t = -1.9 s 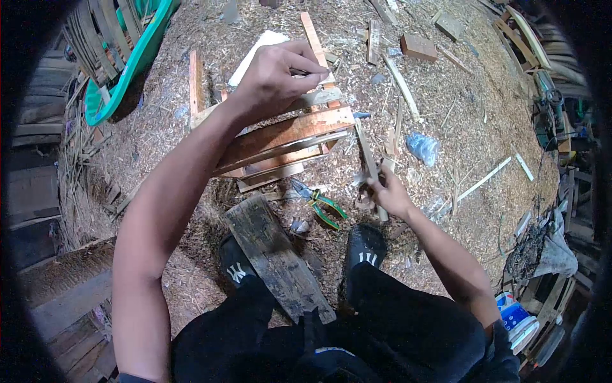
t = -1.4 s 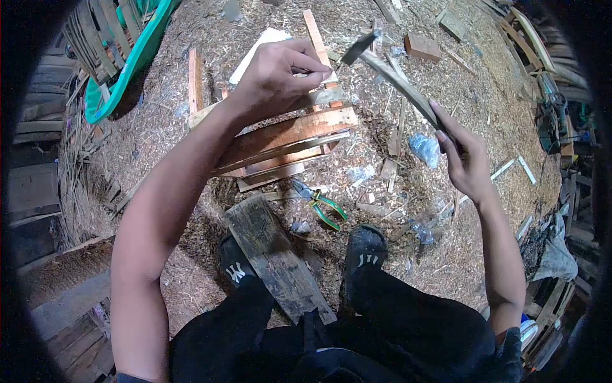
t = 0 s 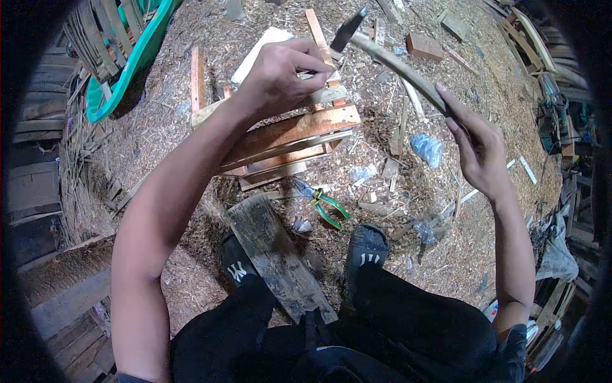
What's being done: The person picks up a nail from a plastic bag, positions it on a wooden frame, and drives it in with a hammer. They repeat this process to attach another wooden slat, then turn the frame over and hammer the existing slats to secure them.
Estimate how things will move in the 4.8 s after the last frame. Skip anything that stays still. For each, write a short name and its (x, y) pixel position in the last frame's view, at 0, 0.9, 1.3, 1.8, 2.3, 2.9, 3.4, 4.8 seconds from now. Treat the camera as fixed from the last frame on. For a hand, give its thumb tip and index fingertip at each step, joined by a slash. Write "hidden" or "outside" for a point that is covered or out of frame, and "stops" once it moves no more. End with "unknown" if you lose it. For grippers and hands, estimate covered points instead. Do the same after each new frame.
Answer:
hammer with wooden handle: (394, 63) (392, 68) (388, 74) (391, 74) (389, 73) (390, 73) (396, 71) (399, 74)
small metal nail: (332, 72) (333, 73) (331, 73) (332, 75) (332, 75) (332, 74) (332, 86) (332, 86)
left hand: (325, 76)/(329, 71) (326, 78)/(327, 73) (326, 78)/(327, 73) (326, 80)/(331, 73) (325, 80)/(329, 74) (327, 78)/(326, 73) (328, 61)/(317, 72) (317, 102)/(326, 72)
right hand: (447, 122)/(433, 91) (451, 121)/(443, 88) (445, 125)/(431, 95) (447, 126)/(434, 94) (449, 124)/(431, 97) (448, 127)/(433, 97) (448, 130)/(435, 101) (460, 138)/(451, 104)

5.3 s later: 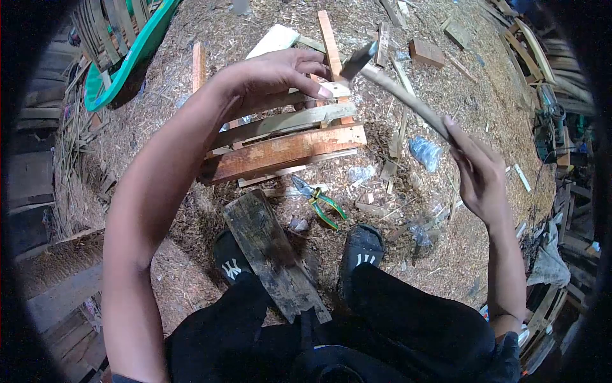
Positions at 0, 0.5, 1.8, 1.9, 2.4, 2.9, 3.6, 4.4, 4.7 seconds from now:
hammer with wooden handle: (402, 94) (416, 79) (367, 171) (365, 169) (364, 168) (409, 185) stops
slatted wooden frame: (282, 131) (282, 131) (255, 130) (241, 124) (204, 103) (211, 103) (210, 103) stops
left hand: (329, 99)/(335, 76) (328, 96)/(334, 68) (239, 99)/(233, 93) (220, 96)/(218, 94) (169, 63)/(168, 71) (176, 68)/(174, 79) (184, 68)/(180, 78) (183, 67)/(175, 83) (182, 65)/(179, 77)
right hand: (456, 152)/(445, 121) (460, 147)/(453, 112) (378, 182)/(381, 173) (377, 182)/(380, 173) (376, 182)/(379, 173) (361, 170)/(360, 160) (290, 135)/(285, 133) (287, 136)/(288, 131) (299, 135)/(302, 133)

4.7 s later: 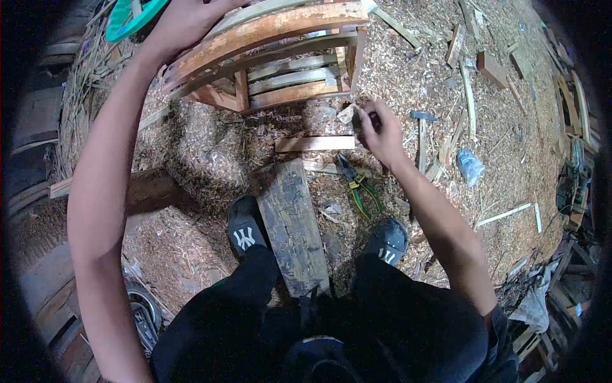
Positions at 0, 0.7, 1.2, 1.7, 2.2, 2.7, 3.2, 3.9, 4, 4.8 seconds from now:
hammer with wooden handle: (423, 145) (423, 145) (423, 145) (423, 145) (423, 145) (423, 145) (423, 145) (423, 145) (425, 148) (442, 171)
slatted wooden frame: (272, 46) (379, 125) (404, 139) (409, 140) (409, 138) (409, 139) (412, 146) stops
small metal nail: (357, 107) (446, 179) (496, 154) (498, 141) (485, 136) (485, 136) (484, 135) (487, 141) (487, 141) (482, 141)
left hand: outside/(243, 6) (407, 92)/(376, 73) (428, 121)/(395, 93) (424, 113)/(389, 100) (426, 114)/(388, 98) (421, 113)/(395, 100) (477, 136)/(476, 124) (477, 137)/(480, 131) stops
right hand: (361, 112)/(364, 111) (446, 181)/(445, 181) (496, 162)/(495, 150) (499, 148)/(498, 137) (489, 144)/(492, 137) (483, 146)/(490, 145) (486, 149)/(493, 143) (486, 156)/(493, 148) (487, 156)/(493, 149) (422, 177)/(430, 177)

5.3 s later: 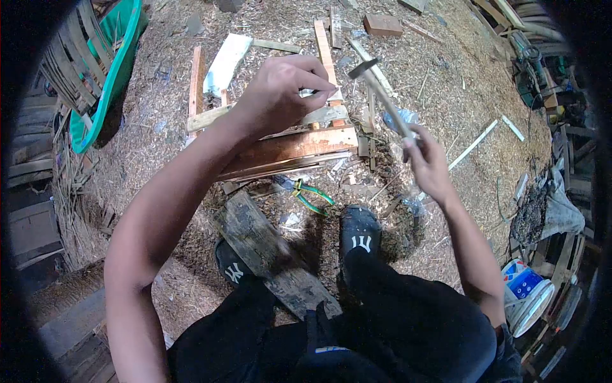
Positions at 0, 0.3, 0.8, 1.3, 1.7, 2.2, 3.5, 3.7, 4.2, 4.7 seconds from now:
hammer with wooden handle: (388, 103) (400, 106) (391, 99) (399, 95) (395, 96) (392, 99) (407, 89) (401, 93) (395, 100) (394, 109)
right hand: (404, 145)/(401, 130) (439, 153)/(432, 121) (437, 144)/(426, 110) (439, 145)/(431, 109) (436, 144)/(427, 110) (435, 149)/(424, 115) (447, 145)/(438, 109) stops

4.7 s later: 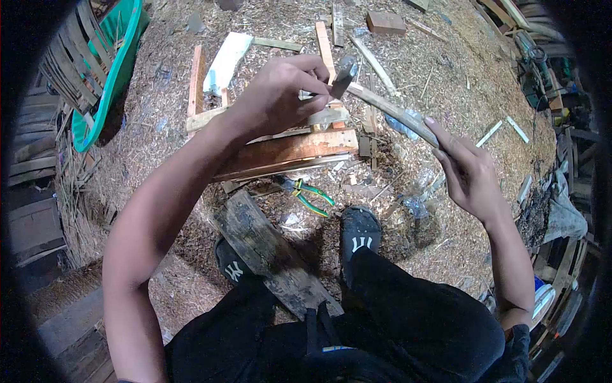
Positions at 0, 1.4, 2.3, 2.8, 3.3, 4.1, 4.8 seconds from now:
hammer with wooden handle: (393, 110) (400, 101) (398, 105) (398, 104) (398, 102) (404, 99) (409, 94)
small metal nail: (331, 96) (339, 91) (338, 92) (342, 93) (338, 93) (334, 90) (340, 122)
left hand: (323, 99)/(326, 98) (324, 97)/(341, 90) (328, 100)/(333, 91) (330, 96)/(331, 91) (330, 97)/(332, 91) (327, 95)/(328, 88) (332, 68)/(329, 76)

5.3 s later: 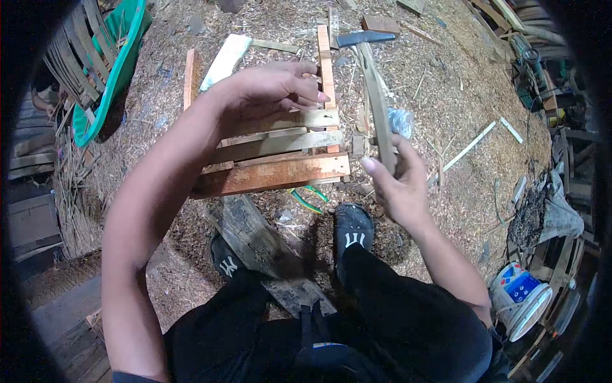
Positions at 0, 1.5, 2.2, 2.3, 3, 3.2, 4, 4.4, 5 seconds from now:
hammer with wooden handle: (377, 101) (365, 116) (362, 115) (362, 115) (361, 115) (362, 115) (389, 124) (401, 143) (412, 130)
left hand: (325, 101)/(320, 77) (323, 128)/(318, 72) (331, 131)/(331, 118) (331, 131)/(330, 120) (334, 133)/(330, 123) (333, 133)/(328, 126) (333, 129)/(326, 126) (332, 125)/(325, 122) (335, 126)/(329, 121)
right hand: (365, 160)/(374, 141) (335, 167)/(350, 150) (333, 166)/(349, 149) (334, 167)/(349, 149) (334, 167)/(349, 154) (334, 168)/(349, 155) (402, 174)/(397, 162) (432, 192)/(429, 167) (438, 183)/(441, 151)

